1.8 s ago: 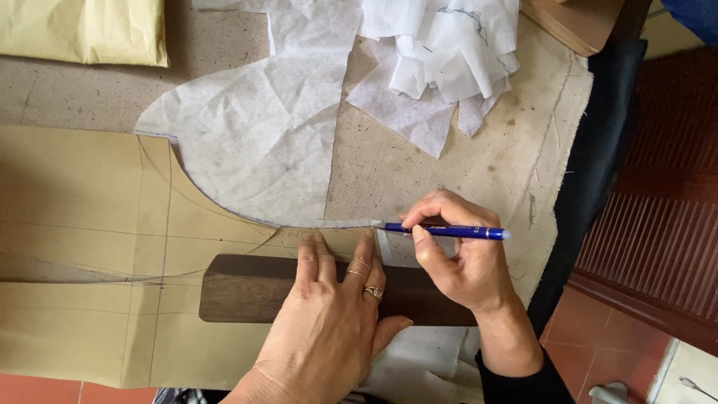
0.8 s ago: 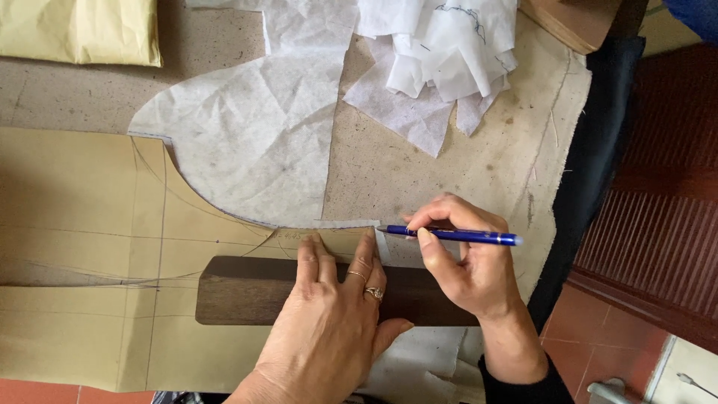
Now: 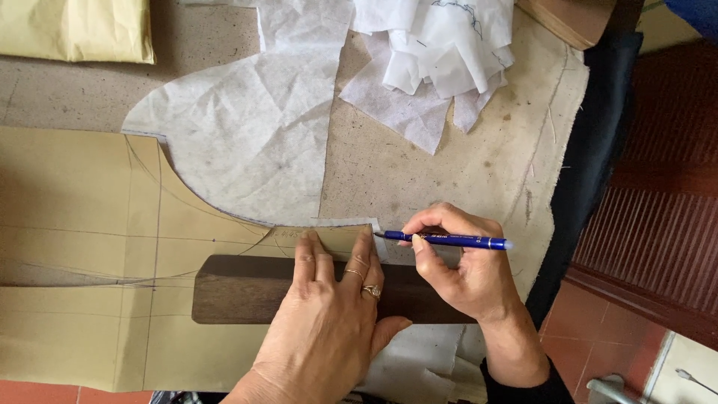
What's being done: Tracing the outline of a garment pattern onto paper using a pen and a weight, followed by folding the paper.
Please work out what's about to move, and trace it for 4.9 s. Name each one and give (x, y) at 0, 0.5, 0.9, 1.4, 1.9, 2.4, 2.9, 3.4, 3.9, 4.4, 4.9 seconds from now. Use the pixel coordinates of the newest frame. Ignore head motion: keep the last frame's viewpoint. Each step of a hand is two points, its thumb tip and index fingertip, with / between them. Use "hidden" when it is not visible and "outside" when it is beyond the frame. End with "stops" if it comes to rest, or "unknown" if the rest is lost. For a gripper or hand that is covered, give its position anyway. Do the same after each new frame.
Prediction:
blue pen: (444, 239) (444, 235) (444, 232) (444, 244) (443, 245) (443, 248) (444, 249) (444, 252) (442, 251) (461, 245) (392, 296)
left hand: (408, 321)/(375, 247) (408, 322)/(376, 249) (408, 322)/(376, 249) (407, 318)/(374, 244) (406, 315)/(374, 245) (406, 314)/(374, 241) (403, 313)/(374, 242) (403, 314)/(374, 242) (404, 314)/(374, 243) (411, 312)/(380, 247) (216, 336)/(217, 292)
right hand: (414, 236)/(409, 235) (415, 231)/(408, 231) (415, 230)/(408, 227) (416, 241)/(408, 237) (417, 244)/(409, 242) (419, 247)/(409, 245) (418, 249)/(410, 247) (416, 253)/(410, 252) (414, 253)/(409, 253) (435, 234)/(416, 212) (350, 338)/(355, 282)

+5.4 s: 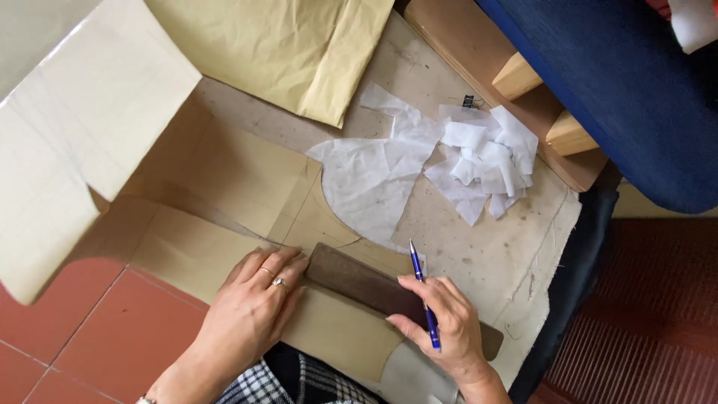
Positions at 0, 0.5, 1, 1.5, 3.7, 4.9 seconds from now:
blue pen: (425, 297) (415, 292) (421, 287) (532, 299) (470, 327) (473, 295)
dark wooden block weight: (398, 300) (399, 302) (407, 295) (508, 251) (499, 286) (499, 286)
long tan paper pattern with dart cutout: (191, 202) (191, 202) (191, 202) (191, 202) (128, 146) outside
left hand: (306, 288)/(307, 259) (304, 305)/(300, 270) (310, 330)/(307, 296) (135, 215)/(106, 152) (146, 127)/(170, 89) (368, 276)/(387, 222)
right hand: (388, 315)/(402, 280) (380, 324)/(399, 277) (388, 311)/(407, 273) (487, 287)/(530, 279) (460, 319)/(460, 298) (458, 293)/(459, 272)

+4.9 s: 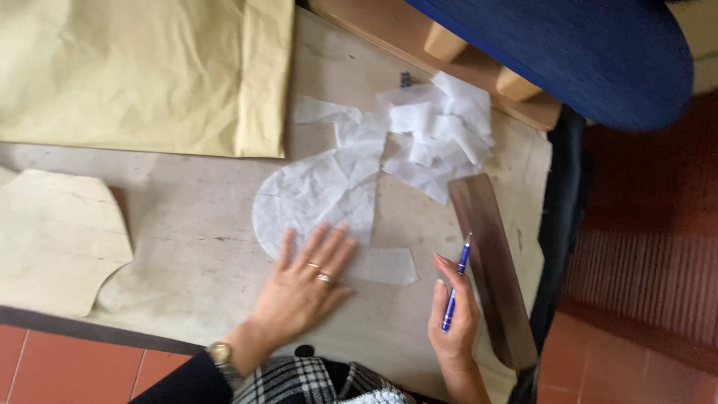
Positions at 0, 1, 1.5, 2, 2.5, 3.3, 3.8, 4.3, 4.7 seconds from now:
blue pen: (457, 283) (395, 234) (285, 209) (263, 186) (249, 172) (95, 207) outside outside outside
long tan paper pattern with dart cutout: (58, 238) (58, 238) (58, 238) (58, 238) outside outside outside outside (6, 133)
left hand: (354, 292)/(355, 239) (199, 239)/(188, 207) (160, 247)/(168, 219) outside outside unknown
right hand: (443, 285)/(439, 264) (381, 238)/(370, 220) (275, 225)/(270, 212) unknown

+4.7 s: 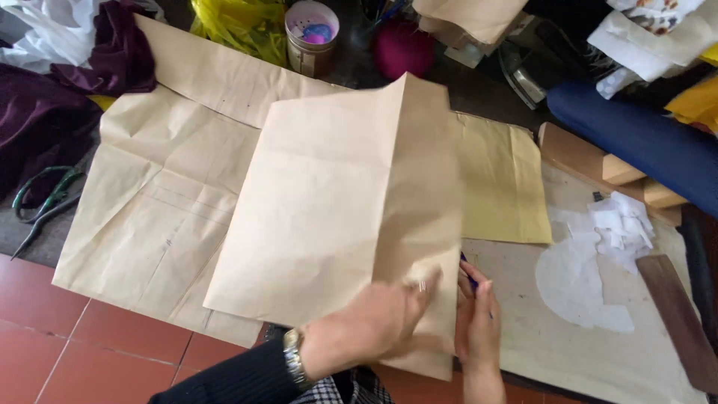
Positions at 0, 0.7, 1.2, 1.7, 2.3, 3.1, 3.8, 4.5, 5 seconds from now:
blue pen: (471, 278) (428, 268) (479, 279) (481, 274) (469, 301) (479, 295) (471, 299) (491, 275) (455, 244)
long tan paper pattern with dart cutout: (337, 219) (323, 220) (283, 174) (328, 207) (369, 237) (376, 246) (402, 246) (442, 207) (443, 174)
left hand: (449, 345)/(439, 267) (246, 220)/(248, 223) (225, 154)/(229, 148) unknown
right hand: (488, 283)/(462, 264) (400, 280)/(408, 250) (457, 279)/(460, 259) (468, 271)/(456, 253) (454, 286)/(460, 278) (470, 279)/(472, 272) (463, 281)/(470, 279) (474, 261)/(477, 258) (446, 225)/(440, 229)

